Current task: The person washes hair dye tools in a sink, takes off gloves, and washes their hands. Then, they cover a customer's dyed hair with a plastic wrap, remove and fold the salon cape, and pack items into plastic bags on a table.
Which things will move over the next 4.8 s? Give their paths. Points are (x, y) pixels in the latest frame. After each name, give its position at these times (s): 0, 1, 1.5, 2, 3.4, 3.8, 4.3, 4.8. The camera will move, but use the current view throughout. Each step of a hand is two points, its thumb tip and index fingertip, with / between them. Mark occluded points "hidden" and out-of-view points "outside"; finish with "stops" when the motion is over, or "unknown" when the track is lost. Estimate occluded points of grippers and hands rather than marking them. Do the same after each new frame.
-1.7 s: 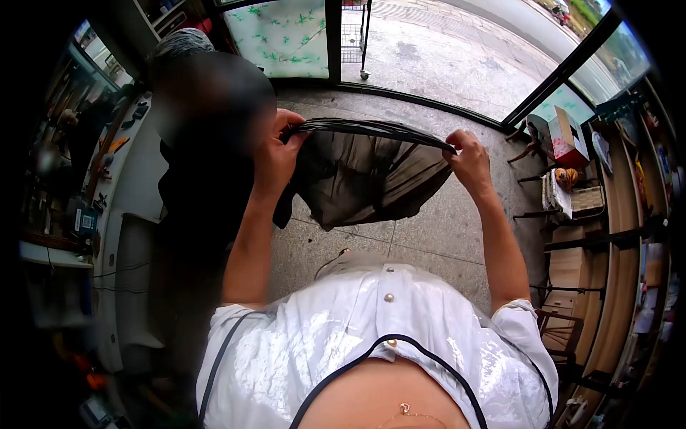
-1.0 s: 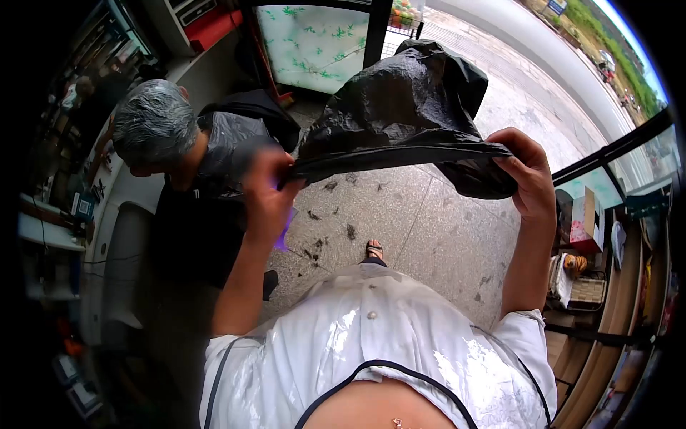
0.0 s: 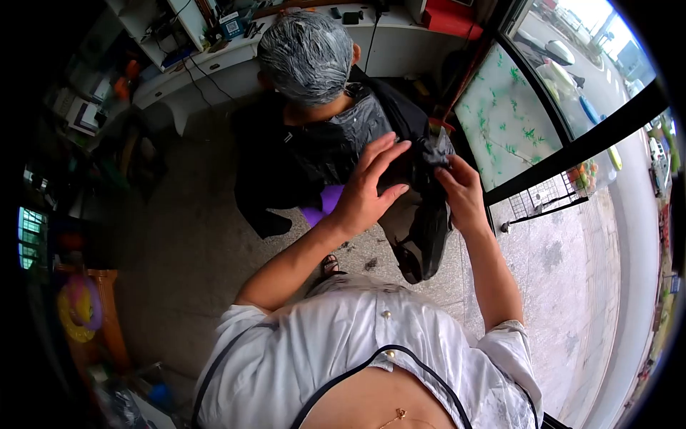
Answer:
black plastic bag: (423, 209) (317, 188) (298, 125) (316, 38) (322, 67) (317, 73) (311, 81) (313, 82)
left hand: (397, 182)/(408, 151) (287, 163)/(300, 152) (242, 138)/(264, 105) (247, 26)/(253, 9) (250, 60)/(251, 54) (239, 73)/(247, 66) (241, 98)/(255, 96) (252, 122)/(259, 115)
right hand: (437, 167)/(435, 156) (362, 168)/(352, 148) (383, 63)/(387, 61) outside (368, 30)/(368, 35) (388, 40)/(375, 45) (390, 79)/(380, 74) (358, 110)/(372, 95)

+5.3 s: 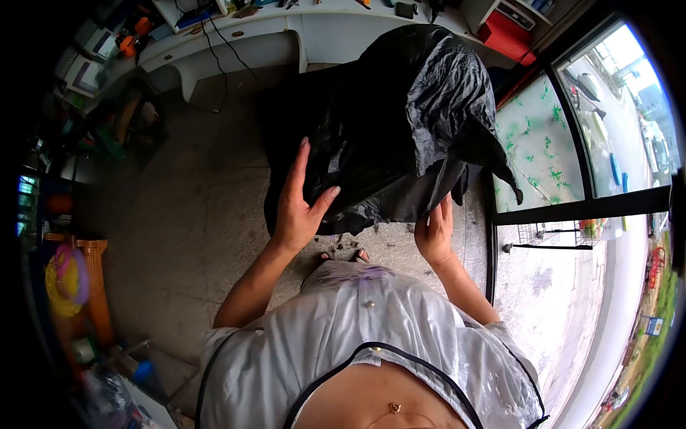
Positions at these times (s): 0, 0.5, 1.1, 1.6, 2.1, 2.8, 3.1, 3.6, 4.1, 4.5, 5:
black plastic bag: (418, 123) (412, 113) (400, 98) (399, 94) (416, 100) (409, 90) (401, 84) (415, 88) (418, 89) (416, 85) (411, 82)
left hand: (336, 189)/(307, 143) (312, 180)/(319, 154) (290, 115)/(302, 124) (310, 109)/(318, 106) (334, 121)/(340, 126) (334, 106)/(342, 98) (322, 89)/(334, 100) (339, 120)/(352, 120) (328, 117)/(338, 112) (334, 108)/(339, 112) (319, 89)/(326, 97)
right hand: (425, 211)/(429, 186) (367, 198)/(394, 177) (349, 177)/(362, 164) (340, 139)/(354, 129) (337, 134)/(343, 129) (319, 131)/(328, 106) (332, 123)/(338, 115) (330, 149)/(339, 141) (321, 128)/(340, 118) (327, 120)/(318, 123) (325, 122)/(346, 114)

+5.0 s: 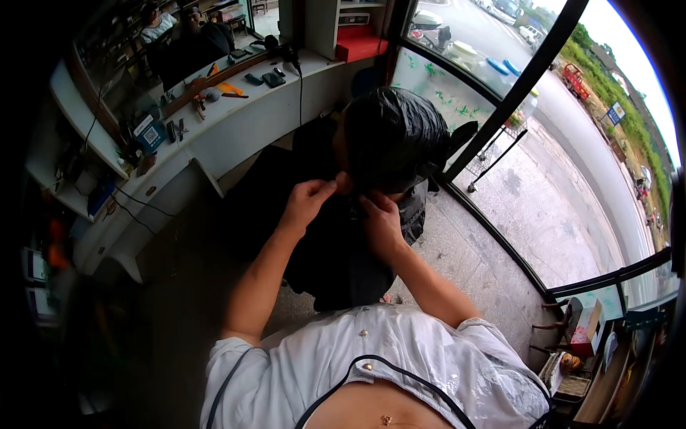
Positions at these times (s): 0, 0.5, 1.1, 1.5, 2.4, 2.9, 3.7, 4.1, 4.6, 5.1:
black salon cape: (316, 236) (316, 236) (316, 236) (316, 236) (316, 236) (316, 236) (316, 236) (316, 236) (316, 236) (349, 258)
left hand: (335, 185)/(336, 188) (363, 193)/(359, 191) (347, 198)/(352, 197) (366, 204)/(370, 199) (363, 209)/(369, 206) (347, 187)/(345, 183) (357, 184)/(355, 181) (367, 180)/(366, 178) (359, 166)/(346, 165) (346, 213)/(326, 207)
right hand: (358, 205)/(362, 190) (369, 215)/(379, 201) (376, 211)/(377, 204) (384, 219)/(377, 216) (375, 219)/(372, 219) (368, 192)/(373, 183) (364, 207)/(361, 195) (361, 211)/(360, 191) (384, 237)/(374, 220) (423, 169)/(423, 161)

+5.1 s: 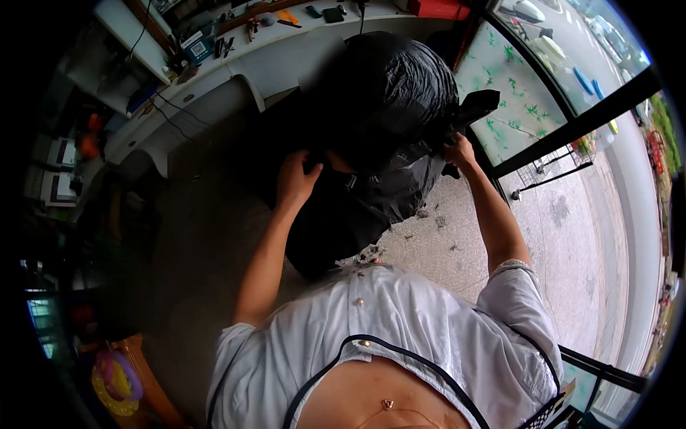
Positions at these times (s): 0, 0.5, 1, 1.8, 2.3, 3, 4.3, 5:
black salon cape: (316, 209) (306, 195) (254, 148) (166, 229) (142, 253) (116, 230) (91, 252) (90, 280)
left hand: (318, 162)/(301, 149) (304, 147)/(297, 148) (179, 126)/(177, 131) (80, 263)/(82, 261) (66, 268)/(68, 267) (83, 289)/(79, 283) (71, 274)/(71, 275) (71, 333)/(66, 334)
right hand: (444, 145)/(449, 137) (455, 101)/(455, 93) (438, 251)/(437, 242) (176, 206)/(171, 194) (128, 230)/(129, 230) (67, 174)/(67, 176) (49, 252)/(49, 254) (48, 210)/(52, 207)

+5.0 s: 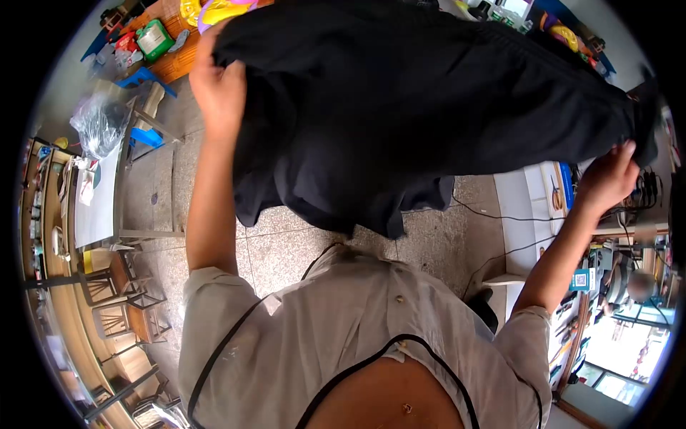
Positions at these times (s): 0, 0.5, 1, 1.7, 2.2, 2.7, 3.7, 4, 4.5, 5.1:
black salon cape: (386, 113) (388, 193) (435, 144) (304, 195) (266, 177) (286, 75) outside outside outside outside
left hand: (246, 49)/(240, 21) (254, 127)/(268, 119) (326, 184)/(330, 178) (209, 204)/(215, 200) (128, 192)/(131, 188) (154, 77)/(160, 76) (172, 11)/(169, 15) outside outside (312, 10)/(312, 12)
right hand: (604, 147)/(595, 146) (559, 217)/(561, 192) (511, 208)/(500, 204) (390, 162)/(387, 172) (450, 182)/(447, 189) (516, 104)/(506, 103) (610, 135)/(611, 139) (599, 74)/(605, 77) outside outside

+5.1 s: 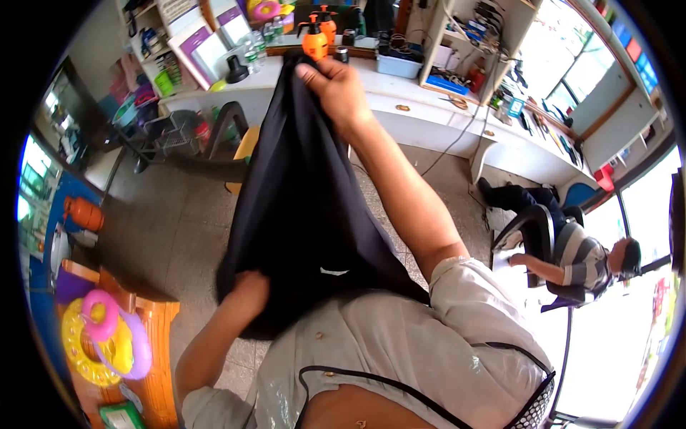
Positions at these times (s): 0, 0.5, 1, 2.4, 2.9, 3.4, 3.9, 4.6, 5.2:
black salon cape: (305, 214) (339, 175) (312, 196) (275, 215) (226, 284) (198, 183) (235, 270) (152, 176) (128, 137)
left hand: (261, 290)/(263, 290) (245, 304)/(240, 295) (194, 287)/(196, 282) (218, 264)/(207, 264) (158, 234)/(161, 242) (238, 268)/(239, 251) (216, 278)/(226, 266) (124, 197)/(128, 195) (124, 201)/(126, 199)
right hand: (302, 70)/(299, 76) (418, 49)/(421, 52) (435, 92)/(434, 90) (304, 124)/(302, 115) (247, 227)/(224, 227) (162, 34)/(154, 36) (203, 235)/(201, 225) (138, 164)/(143, 164) (127, 111)/(129, 112)

